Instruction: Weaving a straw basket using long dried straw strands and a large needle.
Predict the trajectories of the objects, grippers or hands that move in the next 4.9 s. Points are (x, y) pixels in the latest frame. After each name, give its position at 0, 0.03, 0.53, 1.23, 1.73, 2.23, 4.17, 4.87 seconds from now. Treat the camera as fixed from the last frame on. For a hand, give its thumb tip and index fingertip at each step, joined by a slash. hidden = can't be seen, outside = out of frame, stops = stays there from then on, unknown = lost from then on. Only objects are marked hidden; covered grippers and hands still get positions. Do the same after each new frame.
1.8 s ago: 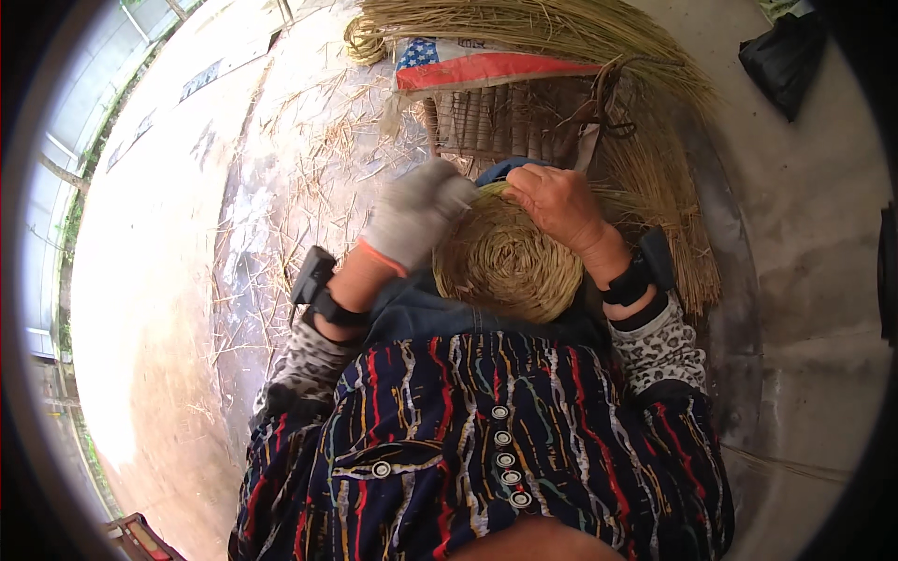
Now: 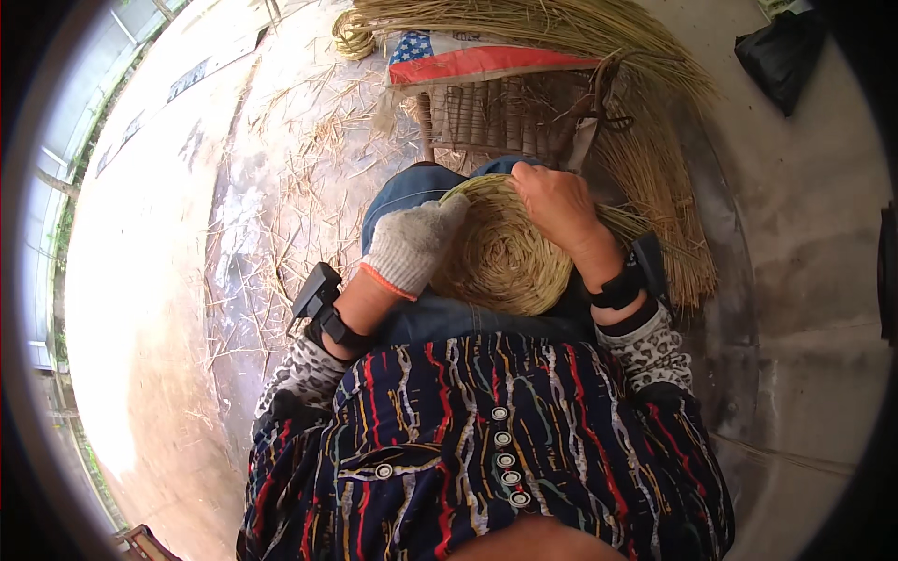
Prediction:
coiled straw basket: (502, 245) (503, 245) (507, 247) (494, 252) (498, 251) (497, 259) (522, 226) (520, 206)
large metal needle: hidden hidden hidden (535, 161) (519, 157) (502, 153) (488, 139) (504, 119)
left hand: (447, 224)/(453, 207) (448, 224)/(454, 206) (465, 225)/(468, 201) (432, 183)/(432, 194) (477, 259)/(490, 229) (476, 172)/(480, 150) (476, 182)/(473, 165) (487, 148)/(481, 144)
right hand: (514, 182)/(527, 182) (513, 183)/(527, 182) (512, 184)/(526, 183) (524, 194)/(538, 197) (493, 198)/(519, 192) (492, 209)/(515, 194) (548, 167)/(561, 167) (549, 148)/(561, 153)

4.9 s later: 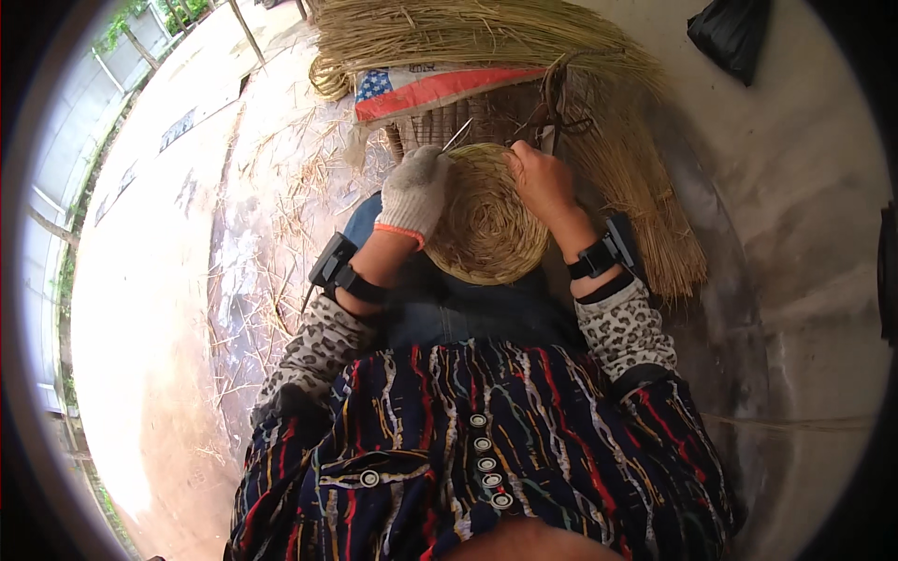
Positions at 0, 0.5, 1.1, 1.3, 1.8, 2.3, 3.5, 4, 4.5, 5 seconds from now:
coiled straw basket: (485, 215) (484, 211) (478, 236) (476, 235) (489, 194) (482, 236) (476, 246) (478, 247) (478, 246) (481, 255)
large metal needle: (457, 135) (453, 138) (443, 171) (434, 172) (443, 125) hidden hidden hidden hidden hidden
left hand: (445, 164)/(441, 162) (439, 167)/(432, 167) (432, 210)/(428, 203) (431, 211)/(428, 200) (440, 155)/(431, 154) (380, 178)/(386, 180) (414, 238)/(421, 219) (423, 239)/(427, 222) (424, 237)/(422, 228) (474, 209)/(466, 163)
right hand: (505, 155)/(518, 158) (499, 154)/(511, 157) (501, 185)/(516, 185) (509, 191)/(520, 194) (518, 140)/(529, 144) (508, 174)/(520, 176) (494, 185)/(507, 186) (496, 187)/(508, 188) (495, 188)/(508, 189) (491, 192)/(500, 192)

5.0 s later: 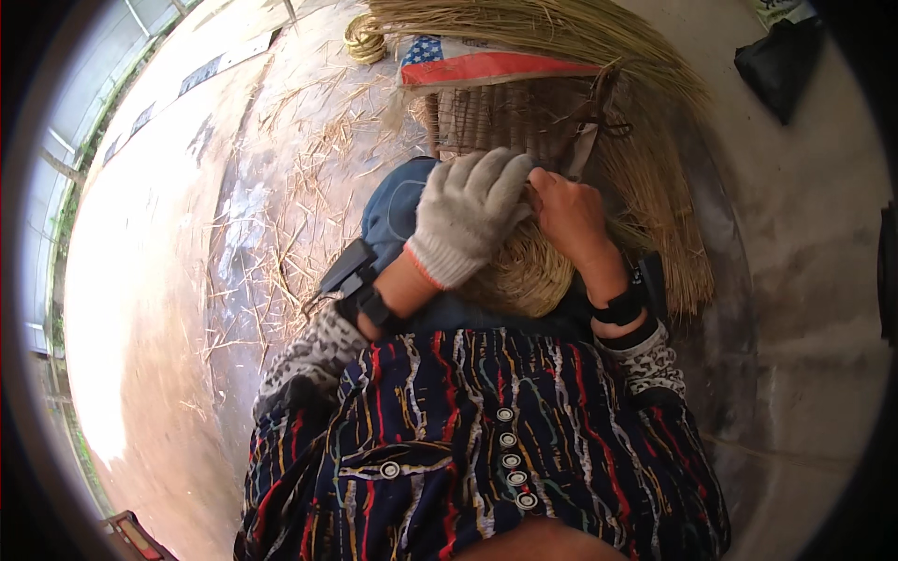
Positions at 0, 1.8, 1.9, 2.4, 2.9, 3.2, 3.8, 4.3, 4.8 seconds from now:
coiled straw basket: (511, 250) (492, 248) (492, 247) (501, 245) (499, 241) stops
large metal needle: hidden hidden (467, 147) (395, 153) (322, 165) (386, 170) (508, 189) (505, 196) hidden
left hand: (515, 203)/(517, 155) (472, 113)/(476, 122) (457, 99)/(470, 115) (419, 131)/(440, 149) (372, 129)/(388, 153) (401, 136)/(410, 167) (484, 183)/(478, 176) (471, 185)/(466, 180) (418, 197)/(419, 190)
right hand: (531, 187)/(540, 188) (492, 201)/(528, 192) (493, 200)/(528, 192) (505, 195)/(538, 185) (508, 189)/(531, 180) (515, 191)/(536, 187) (518, 168)/(531, 162) (522, 185)/(527, 184) (532, 181)/(544, 185)

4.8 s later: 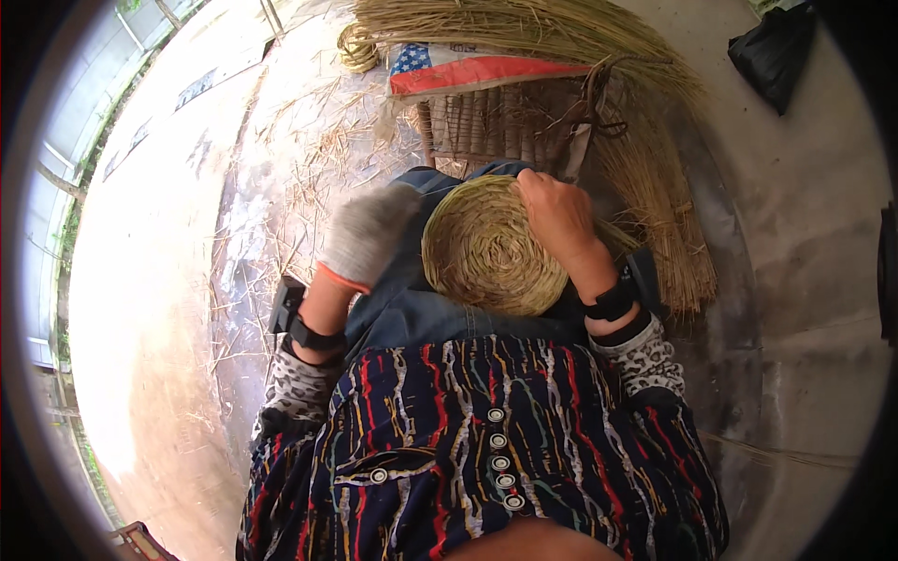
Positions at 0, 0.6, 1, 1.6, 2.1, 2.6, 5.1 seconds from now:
left hand: (407, 209)/(407, 202) (453, 222)/(455, 212) (451, 226)/(454, 218) (458, 171)/(448, 117) (477, 188)/(476, 186) (471, 229)/(483, 203) (511, 116)/(514, 102)
right hand: (519, 186)/(531, 190) (519, 187)/(524, 190) (511, 187)/(523, 191) (525, 184)/(532, 189) (513, 191)/(527, 196) (500, 202)/(527, 196) (509, 197)/(518, 198)

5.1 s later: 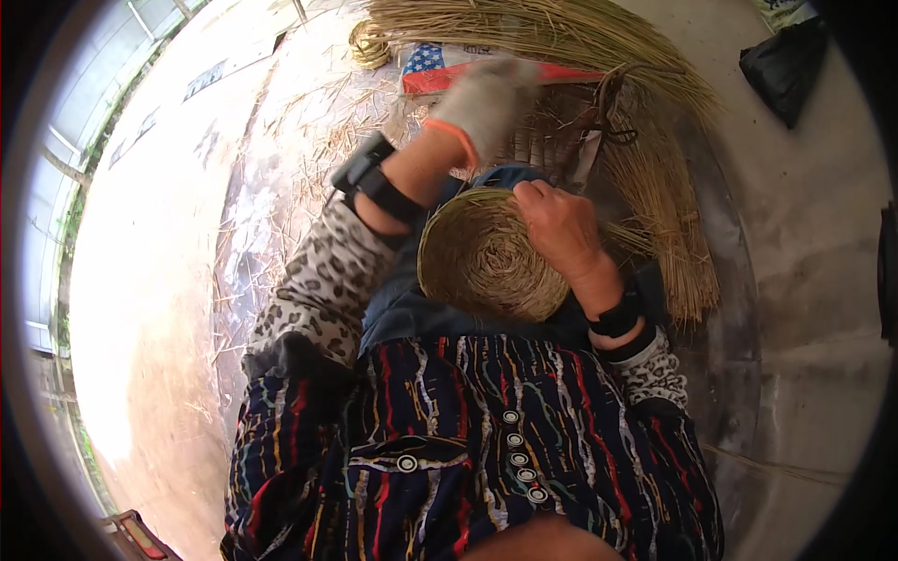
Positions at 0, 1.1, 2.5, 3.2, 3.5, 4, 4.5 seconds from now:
coiled straw basket: (494, 255) (504, 252) (516, 273) (497, 255) (497, 253) (498, 254) (505, 251)
left hand: (524, 119)/(528, 105) (454, 221)/(457, 210) (546, 223)/(549, 162) (443, 229)/(459, 202) (447, 234)/(450, 221) (467, 237)/(469, 223) (332, 176)/(353, 159)

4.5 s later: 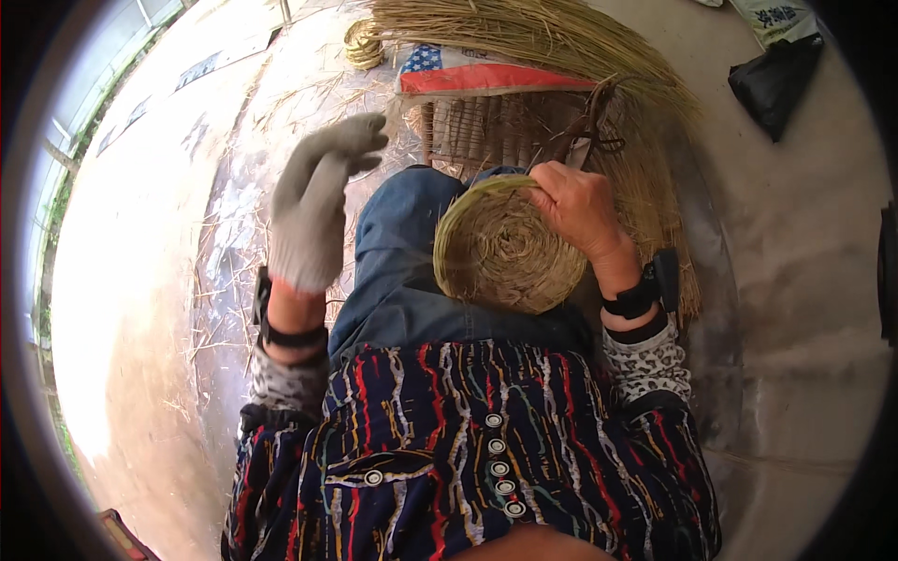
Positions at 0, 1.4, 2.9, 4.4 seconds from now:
large metal needle: hidden hidden (494, 175) (549, 147)
left hand: (350, 148)/(372, 134) (467, 165)/(472, 168) (459, 193)/(464, 174) (503, 143)/(505, 108)
right hand: (525, 190)/(541, 184) (504, 201)/(524, 194) (535, 190)/(549, 195) (541, 186)/(558, 189)

